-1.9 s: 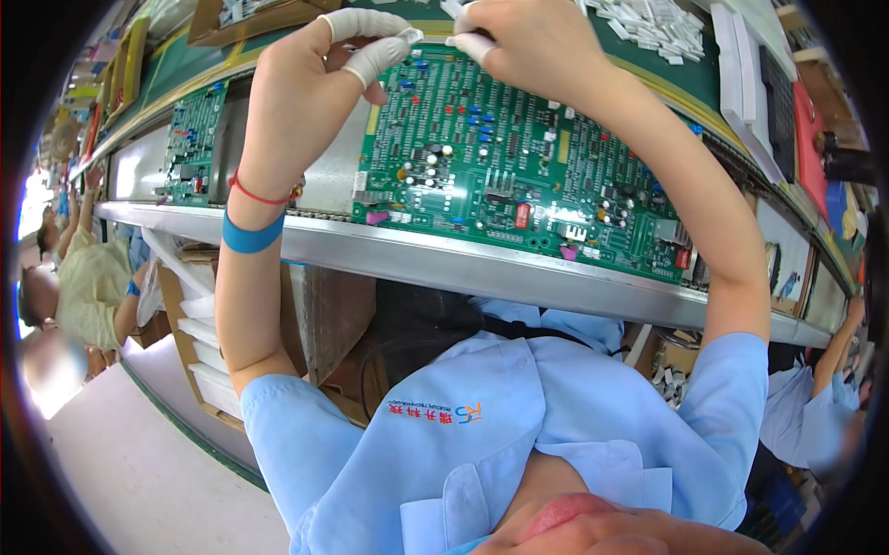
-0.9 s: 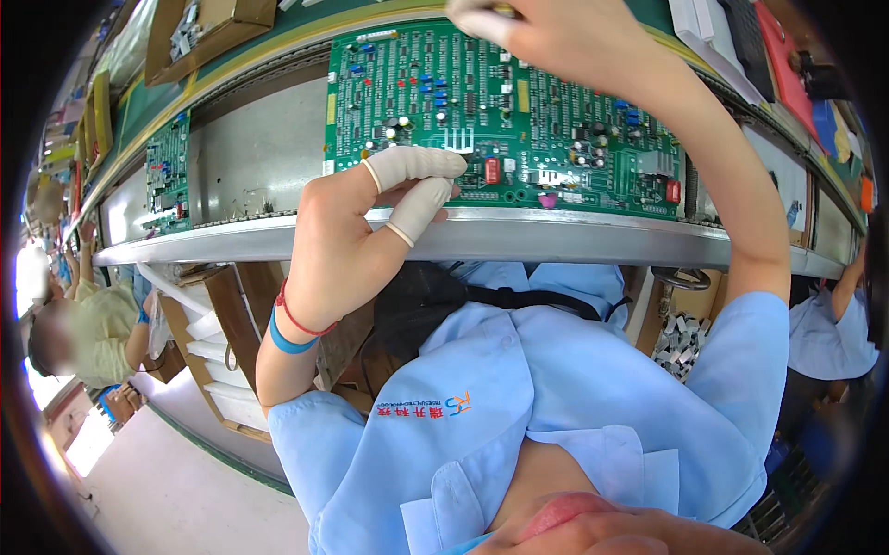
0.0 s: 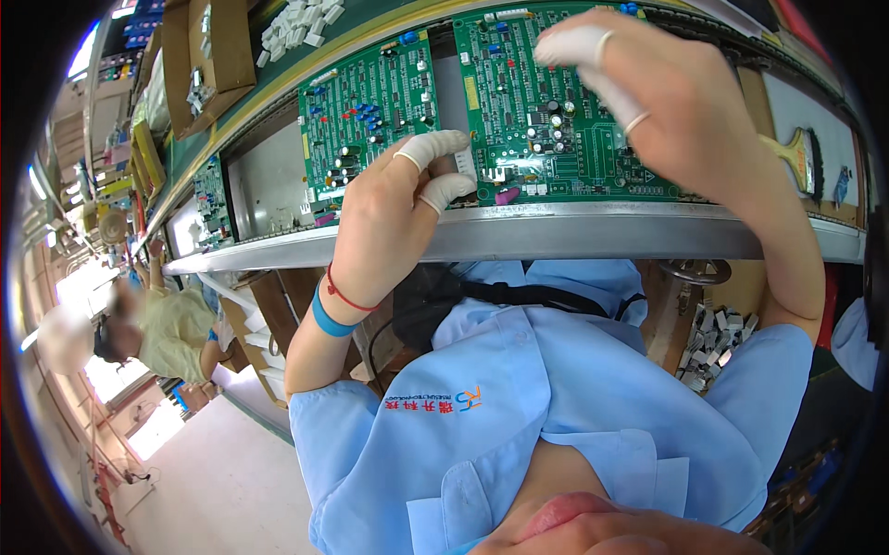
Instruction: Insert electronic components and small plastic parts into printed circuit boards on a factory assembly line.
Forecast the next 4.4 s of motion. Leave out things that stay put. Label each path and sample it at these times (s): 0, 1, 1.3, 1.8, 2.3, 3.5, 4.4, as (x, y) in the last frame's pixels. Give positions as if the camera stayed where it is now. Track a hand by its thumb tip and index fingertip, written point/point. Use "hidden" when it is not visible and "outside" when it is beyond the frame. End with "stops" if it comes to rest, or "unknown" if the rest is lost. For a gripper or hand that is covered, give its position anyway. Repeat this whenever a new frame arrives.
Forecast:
green circuit board: (563, 108) (573, 107) (569, 102) (569, 102) (569, 102) (522, 99) (508, 102)
left hand: (464, 181)/(460, 143) (470, 183)/(477, 142) (477, 192)/(479, 141) (319, 169)/(303, 136) (269, 190)/(257, 169) (211, 53)/(212, 44) (193, 61)/(190, 48)
right hand: (602, 70)/(559, 46) (634, 47)/(621, 23) (669, 50)/(662, 38) (667, 536)/(650, 507) unknown

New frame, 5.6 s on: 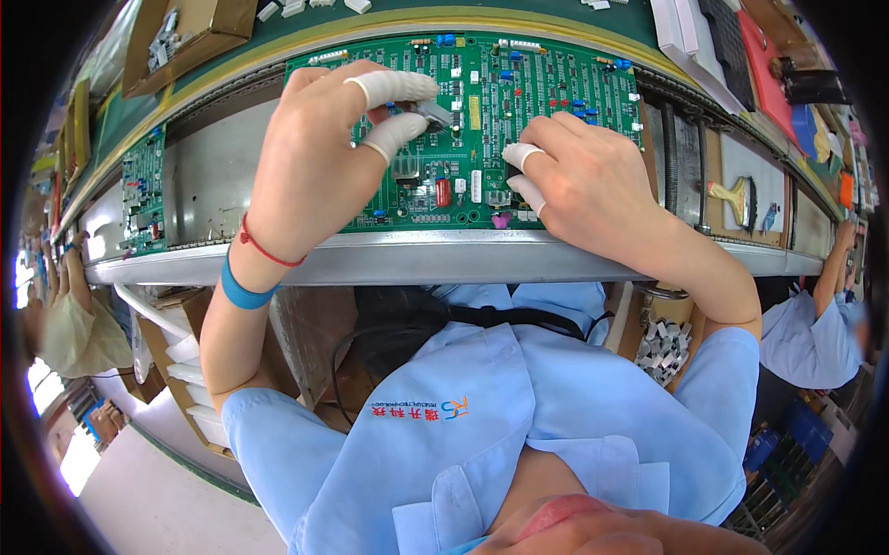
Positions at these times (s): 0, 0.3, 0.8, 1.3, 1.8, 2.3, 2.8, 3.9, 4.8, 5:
small silver heat sink: (436, 115) (489, 163) (498, 169) (497, 172) stops
small black component: hidden hidden hidden hidden hidden hidden (312, 165) (302, 183) stops
small silver heat sink: hidden hidden hidden hidden hidden hidden (214, 99) (259, 173) (291, 195) (290, 196)
left hand: (410, 121)/(424, 93) (458, 163)/(506, 126) (472, 177)/(516, 140) (465, 182)/(509, 149) (177, 35)/(177, 27) (149, 27)/(150, 23) (222, 105)/(217, 86) (244, 184)/(235, 173) (269, 205)/(269, 185) (265, 202)/(265, 192)
right hand: (531, 184)/(527, 161) (697, 39)/(701, 15) unknown

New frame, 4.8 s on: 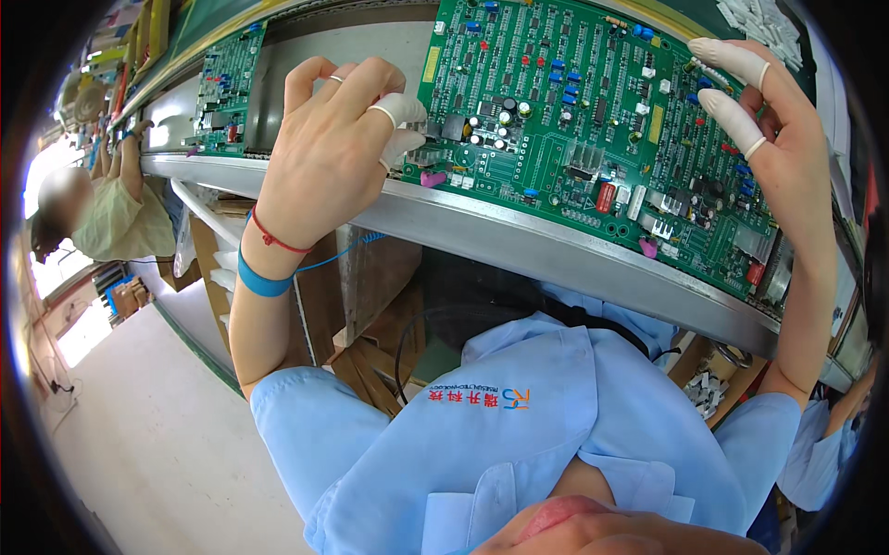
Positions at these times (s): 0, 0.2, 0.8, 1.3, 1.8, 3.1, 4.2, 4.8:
short white plastic connector: hidden hidden hidden hidden hidden outside (622, 108) (701, 243)
left hand: (395, 137)/(404, 115) (392, 132)/(398, 121) outside outside unknown

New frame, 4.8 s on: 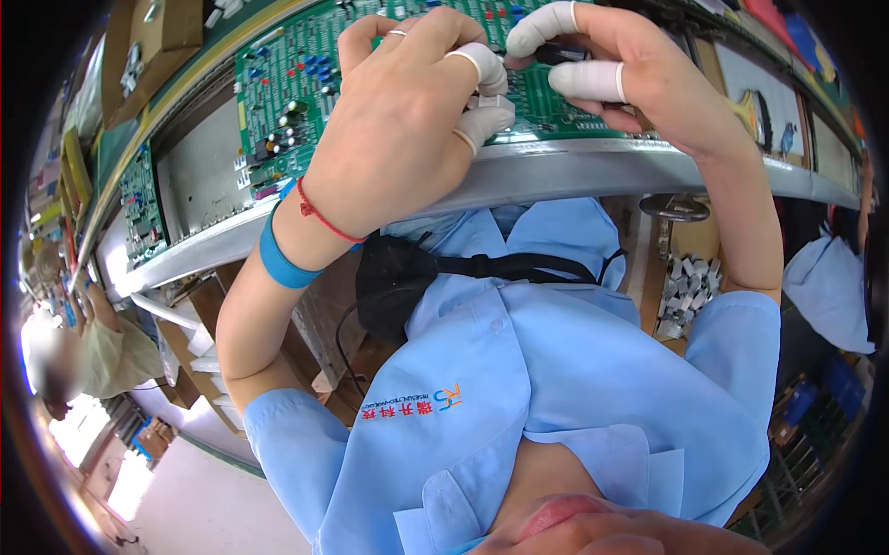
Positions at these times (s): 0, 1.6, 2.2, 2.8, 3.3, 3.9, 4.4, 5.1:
black cylindrical capacitor: (560, 54) (630, 48) (409, 50) (267, 148) hidden hidden hidden hidden
short white plastic connector: (489, 101) (504, 129) stops
short white plastic connector: hidden hidden hidden hidden hidden (279, 167) (293, 169) (293, 186)
left hand: (490, 112)/(490, 85) outside outside (191, 155)/(191, 166) (196, 160)/(189, 173) (282, 173)/(275, 152) (284, 169)/(279, 166) (275, 172)/(253, 131)
right hand: (546, 54)/(523, 30) (652, 14)/(602, 27) (427, 41)/(396, 42) (306, 148)/(291, 151) (301, 148)/(286, 155) (335, 95)/(321, 78) (462, 17)/(460, 8) unknown

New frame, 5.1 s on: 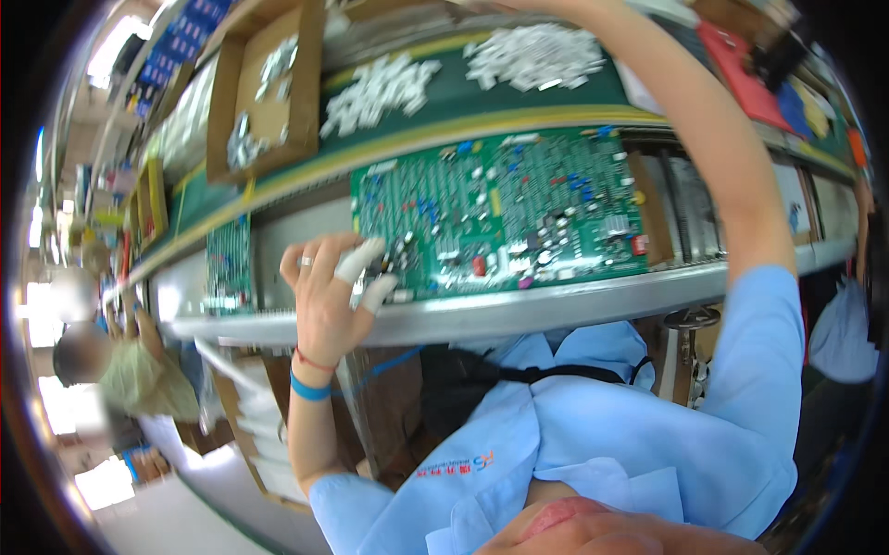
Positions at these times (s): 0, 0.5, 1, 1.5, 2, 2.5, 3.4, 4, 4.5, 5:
cardboard tray of white foam: (266, 431) (266, 431) (266, 431) (266, 431) (266, 431) (266, 431) (277, 424) (267, 457) (338, 542) outside
left hand: (388, 278)/(379, 243) (384, 244)/(371, 208) (366, 211)/(365, 178) (434, 179)/(438, 153) (438, 208)/(445, 182) (282, 361)/(274, 352) (287, 463)/(286, 483) (286, 532)/(280, 525) outside (274, 501)/(266, 494)
right hand: outside outside (811, 183)/(811, 179) (711, 353)/(716, 349) (707, 357)/(711, 339) (754, 315)/(753, 309) (737, 127)/(728, 101) (738, 110)/(727, 86) unknown

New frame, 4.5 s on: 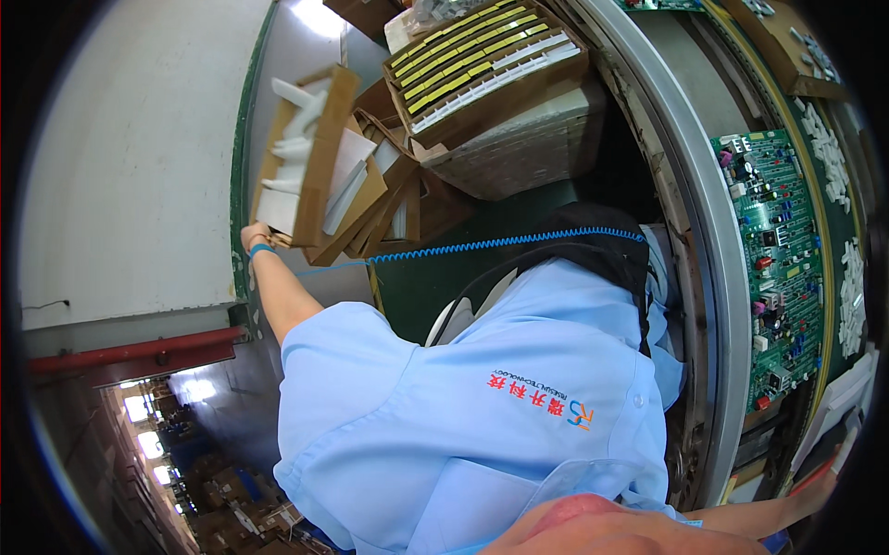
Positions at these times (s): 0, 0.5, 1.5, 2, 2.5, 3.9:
cardboard tray of white foam: (306, 155) (324, 169) stops
yellow transformer: hidden hidden hidden (442, 6) (785, 206) (790, 383)
left hand: (263, 228)/(267, 231) (353, 67)/(357, 57) (452, 50)/(449, 44) outside (771, 215)/(789, 173) (772, 346)/(800, 380)

